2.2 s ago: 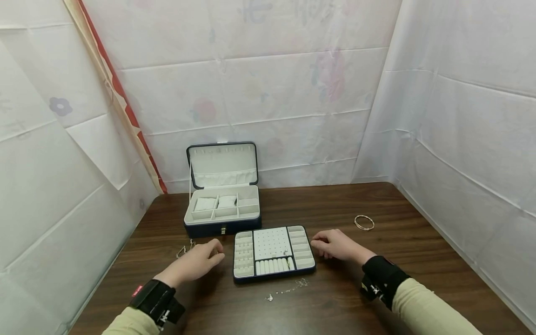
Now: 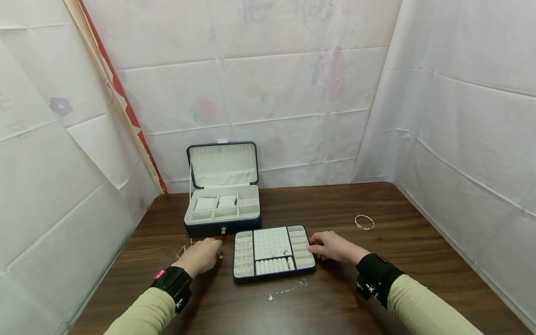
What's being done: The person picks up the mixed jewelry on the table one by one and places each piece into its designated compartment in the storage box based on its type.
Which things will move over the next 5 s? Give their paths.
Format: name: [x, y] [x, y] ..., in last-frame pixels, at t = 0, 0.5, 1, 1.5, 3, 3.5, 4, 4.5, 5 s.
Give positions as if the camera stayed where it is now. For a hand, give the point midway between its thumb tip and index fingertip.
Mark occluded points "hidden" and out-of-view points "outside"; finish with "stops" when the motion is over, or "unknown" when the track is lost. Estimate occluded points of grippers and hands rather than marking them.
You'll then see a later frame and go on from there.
small drop earring: [220, 256] [219, 260] [223, 255] hidden hidden hidden hidden hidden [273, 254]
left hand: [209, 256] [210, 259] [214, 252] [225, 250] [249, 254] [255, 252] [260, 251] [267, 251] [268, 251]

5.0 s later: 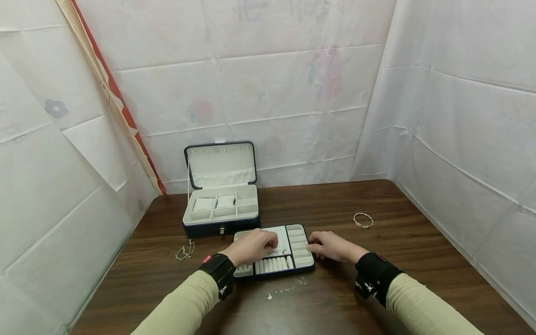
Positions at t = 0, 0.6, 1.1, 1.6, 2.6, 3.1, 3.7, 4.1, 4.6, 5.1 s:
left hand: [267, 251] [269, 251] [271, 252] [272, 252] [273, 252] [274, 253] [270, 243] [261, 242] [244, 242] [229, 244]

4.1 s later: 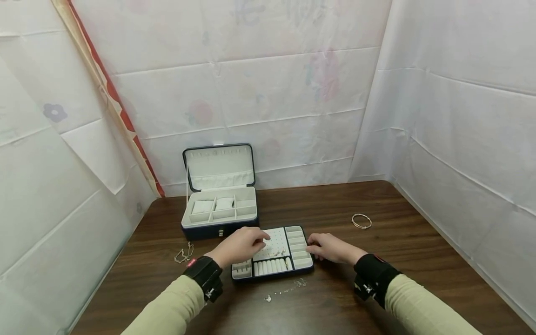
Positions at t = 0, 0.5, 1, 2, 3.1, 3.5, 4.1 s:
left hand: [260, 243] [242, 244] [228, 246] [223, 253] [223, 255] [224, 255] [228, 253]

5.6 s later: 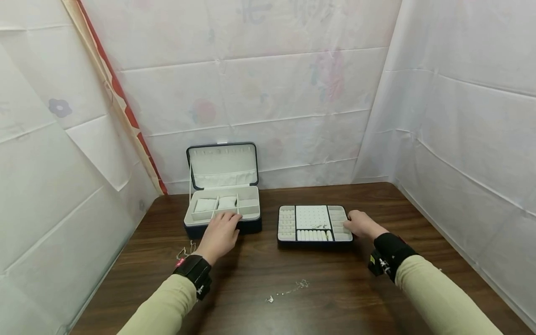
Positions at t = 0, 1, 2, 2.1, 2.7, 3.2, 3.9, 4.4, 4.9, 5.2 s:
navy lidded jewelry box: [223, 206] [223, 206] [223, 206] [223, 206] [222, 207] [228, 213] [236, 223] [236, 229] stops
left hand: [232, 225] [227, 225] [228, 225] [228, 225] [226, 224] [232, 231] [239, 247] [241, 256] [239, 261] [240, 264]
right hand: [342, 227] [340, 224] [340, 215] [342, 214] [353, 215] [357, 216] [356, 227] [356, 230] stops

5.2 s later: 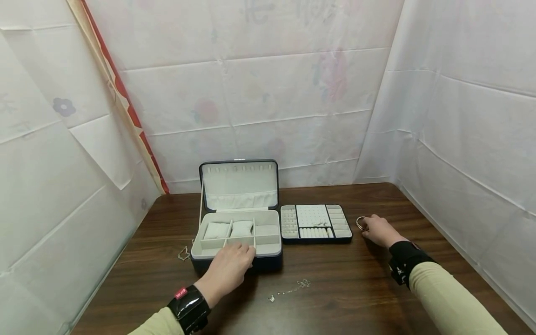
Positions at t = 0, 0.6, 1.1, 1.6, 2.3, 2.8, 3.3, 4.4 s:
thin gold bangle: [365, 223] [365, 224] [366, 228] [362, 221] [334, 203] [315, 203] [294, 206] [273, 217]
left hand: [242, 263] [242, 266] [242, 266] [251, 262] [255, 225] [253, 222] [243, 230] [194, 229]
right hand: [358, 232] [359, 232] [360, 233] [357, 227] [329, 213] [311, 215] [290, 218] [273, 225]

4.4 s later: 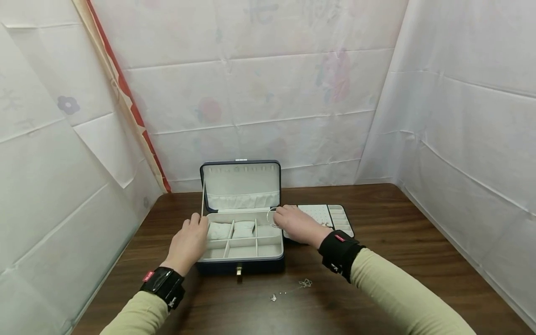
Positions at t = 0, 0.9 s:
right hand: [275, 225] [266, 231]

